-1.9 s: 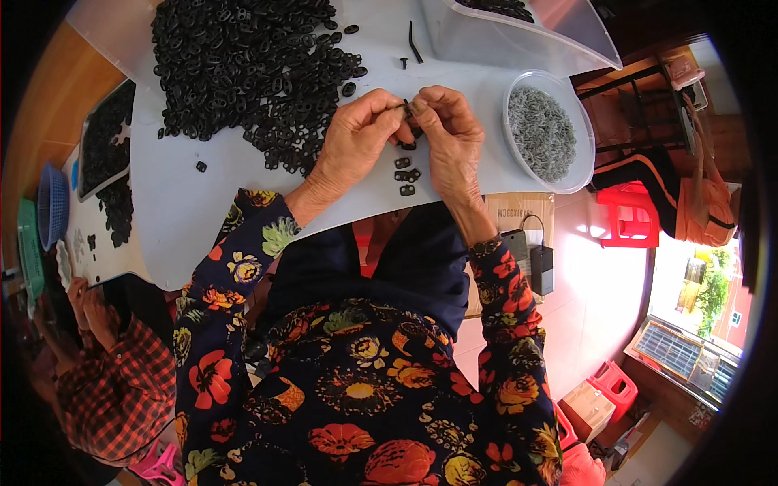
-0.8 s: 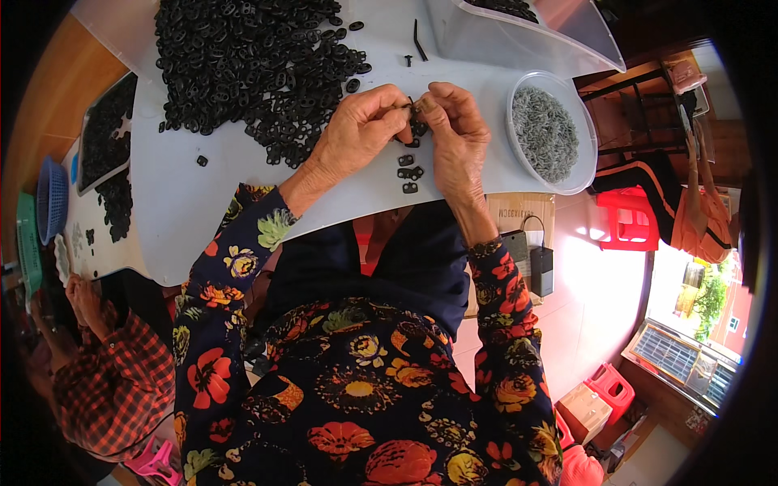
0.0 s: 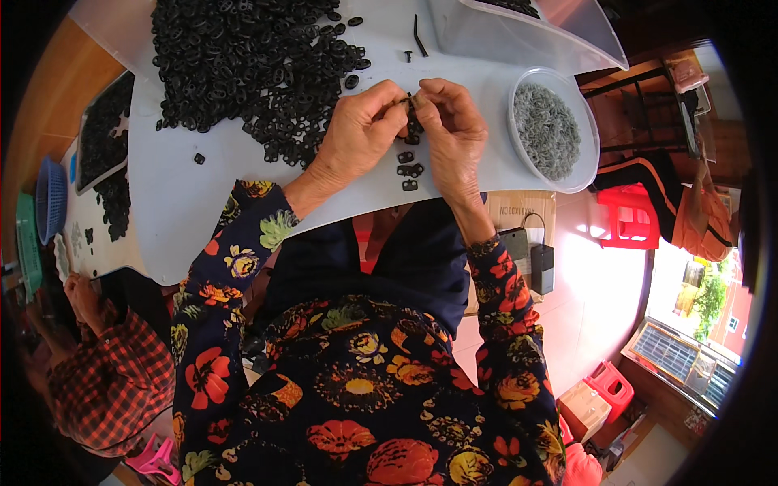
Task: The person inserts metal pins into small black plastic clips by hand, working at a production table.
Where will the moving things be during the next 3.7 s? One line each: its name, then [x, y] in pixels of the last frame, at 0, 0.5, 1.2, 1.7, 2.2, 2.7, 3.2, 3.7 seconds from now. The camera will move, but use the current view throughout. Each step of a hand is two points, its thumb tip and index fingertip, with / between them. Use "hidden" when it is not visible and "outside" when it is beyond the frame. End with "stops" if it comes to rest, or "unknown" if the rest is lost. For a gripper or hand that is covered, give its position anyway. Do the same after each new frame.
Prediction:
black plastic clip base: [407, 98] [410, 100] [407, 99] [410, 100] [413, 97] [413, 95] [415, 96] [422, 92]
black oval plastic cap: hidden hidden hidden hidden hidden hidden [376, 55] [396, 70]
left hand: [405, 108]/[402, 114] [407, 110]/[405, 117] [401, 106]/[403, 111] [406, 106]/[411, 110] [366, 54]/[366, 45] [359, 65]/[362, 55] [371, 58]/[366, 50] [386, 64]/[400, 74]
right hand: [421, 102]/[426, 83] [419, 99]/[416, 100] [417, 94]/[414, 101] [418, 99]/[417, 104] [420, 97]/[419, 98] [416, 96]/[418, 96] [423, 94]/[421, 95] [431, 90]/[424, 85]

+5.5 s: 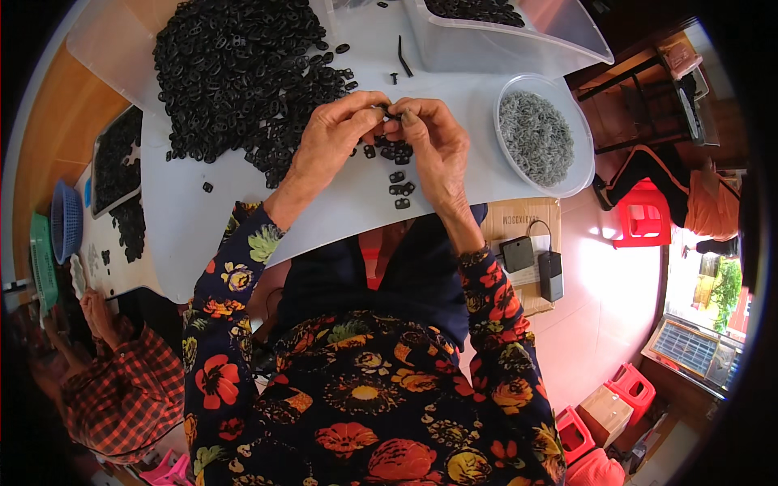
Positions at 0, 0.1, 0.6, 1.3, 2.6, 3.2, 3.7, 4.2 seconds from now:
black oval plastic cap: [382, 109] [381, 112] [382, 104] [375, 111] [390, 125] stops
left hand: [374, 111]/[387, 104] [370, 108]/[386, 106] [371, 102]/[385, 109] [372, 108]/[367, 116] [384, 116]/[378, 135] stops
right hand: [407, 111]/[399, 108] [404, 113]/[396, 110] [398, 120]/[400, 109] [390, 125]/[394, 108] [383, 140]/[394, 119] stops

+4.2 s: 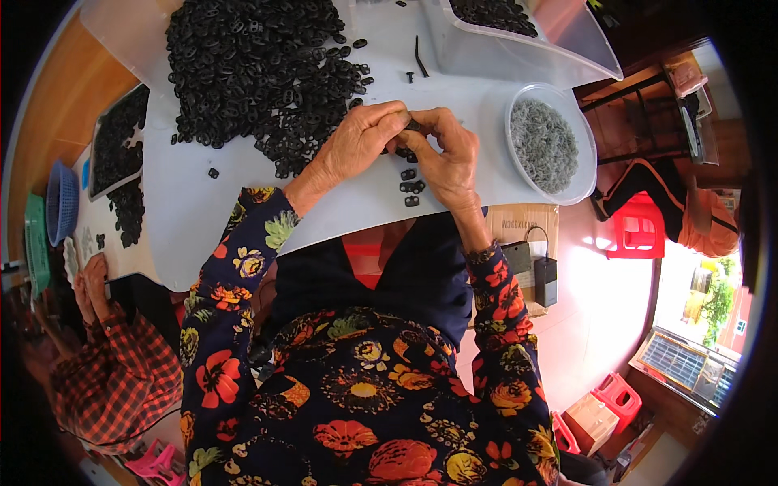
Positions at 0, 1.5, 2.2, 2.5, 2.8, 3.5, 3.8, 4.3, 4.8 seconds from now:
black plastic clip base: hidden [392, 97] [397, 107] [396, 113] [395, 114] [393, 113] [392, 114] [403, 116] [412, 118]
small metal spring pin: hidden hidden hidden hidden hidden hidden hidden [454, 120] [416, 124]
left hand: [404, 112]/[396, 133] [383, 86]/[395, 108] [397, 112]/[408, 120] [392, 116]/[401, 126] [392, 114]/[400, 121] [393, 117]/[400, 124] [392, 118]/[399, 125] [400, 119]/[409, 125] [407, 122]/[413, 130]
right hand: [402, 133]/[412, 118] [409, 100]/[408, 90] [414, 111]/[414, 112] [474, 105]/[473, 105] [542, 133]/[539, 128] [539, 135]/[534, 127] [532, 136]/[527, 128] [465, 127]/[467, 123] [423, 126]/[423, 124]

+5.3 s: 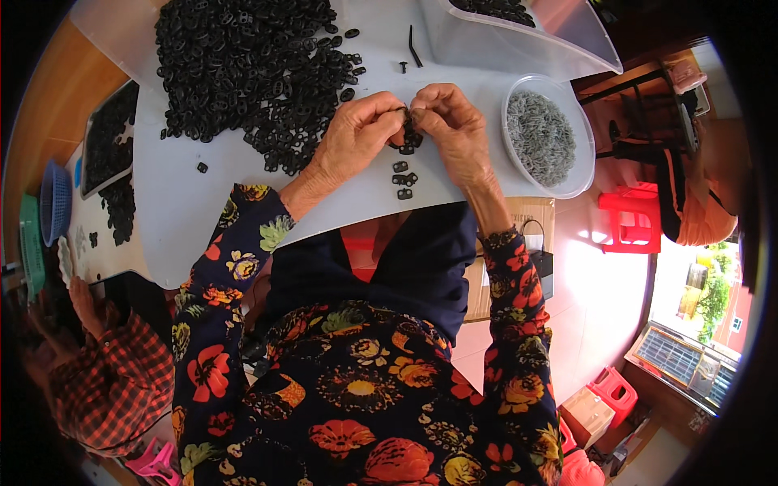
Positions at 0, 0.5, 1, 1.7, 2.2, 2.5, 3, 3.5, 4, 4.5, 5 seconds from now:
black plastic clip base: [404, 111] [404, 110] [403, 109] [405, 110] [405, 114] [409, 112] [415, 110] [413, 108] [409, 109] [411, 108] [412, 97]
black oval plastic cap: hidden hidden hidden hidden hidden hidden hidden [362, 69] [402, 98] [408, 87] [405, 95]
left hand: [400, 115]/[398, 127] [401, 115]/[395, 125] [402, 116]/[397, 121] [400, 119]/[401, 128] [399, 119]/[400, 127] [403, 119]/[410, 126] [347, 82]/[349, 72] [348, 97]/[348, 88] [395, 88]/[402, 95] [394, 84]/[404, 100] [405, 95]/[400, 113]
right hand: [417, 112]/[420, 98] [416, 112]/[422, 96] [415, 110]/[414, 106] [417, 107]/[414, 108] [424, 102]/[419, 108] [416, 113]/[417, 115] [422, 110]/[423, 109] [419, 112]/[419, 108] [416, 110]/[413, 107] [419, 109]/[422, 93] [419, 111]/[425, 92]

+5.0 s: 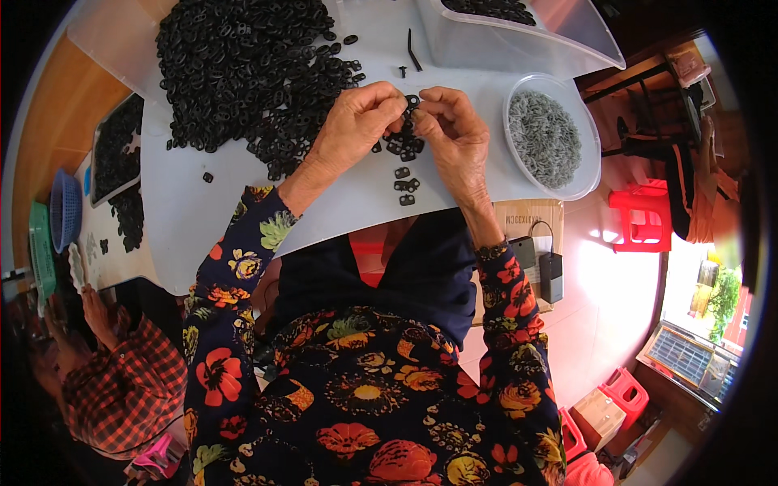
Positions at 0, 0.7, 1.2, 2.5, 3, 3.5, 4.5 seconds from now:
black plastic clip base: [411, 102] [410, 112] [409, 117] [411, 123] [412, 117] hidden hidden
black oval plastic cap: [404, 101] [410, 108] [409, 115] [411, 122] [412, 116] hidden hidden
left hand: [403, 101]/[399, 118] [402, 101]/[395, 118] [401, 110]/[393, 124] [405, 116]/[395, 130] [408, 106]/[397, 120] [391, 117]/[383, 151] [394, 116]/[389, 143]
right hand: [418, 115]/[423, 96] [400, 125]/[410, 99] [397, 131]/[409, 111] [404, 130]/[414, 117] [401, 127]/[409, 114] [394, 29]/[388, 16] [347, 77]/[350, 69]

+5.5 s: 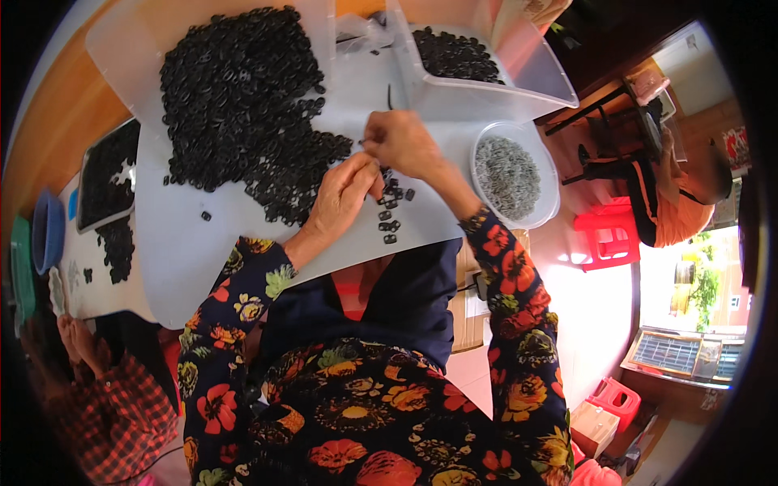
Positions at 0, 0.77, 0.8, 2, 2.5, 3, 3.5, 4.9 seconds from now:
left hand: [375, 165]/[376, 179] [370, 157]/[378, 156] [370, 158]/[379, 157] [362, 171]/[368, 169] [363, 173]/[370, 172] [366, 172]/[371, 174] [366, 174]/[372, 174] [372, 176]/[378, 177]
right hand: [371, 148]/[371, 142] [390, 164]/[387, 158] [391, 163]/[389, 158] [522, 164]/[523, 160] [505, 180]/[503, 176] [492, 172]/[491, 167] [503, 165]/[500, 162] [484, 169]/[481, 160]

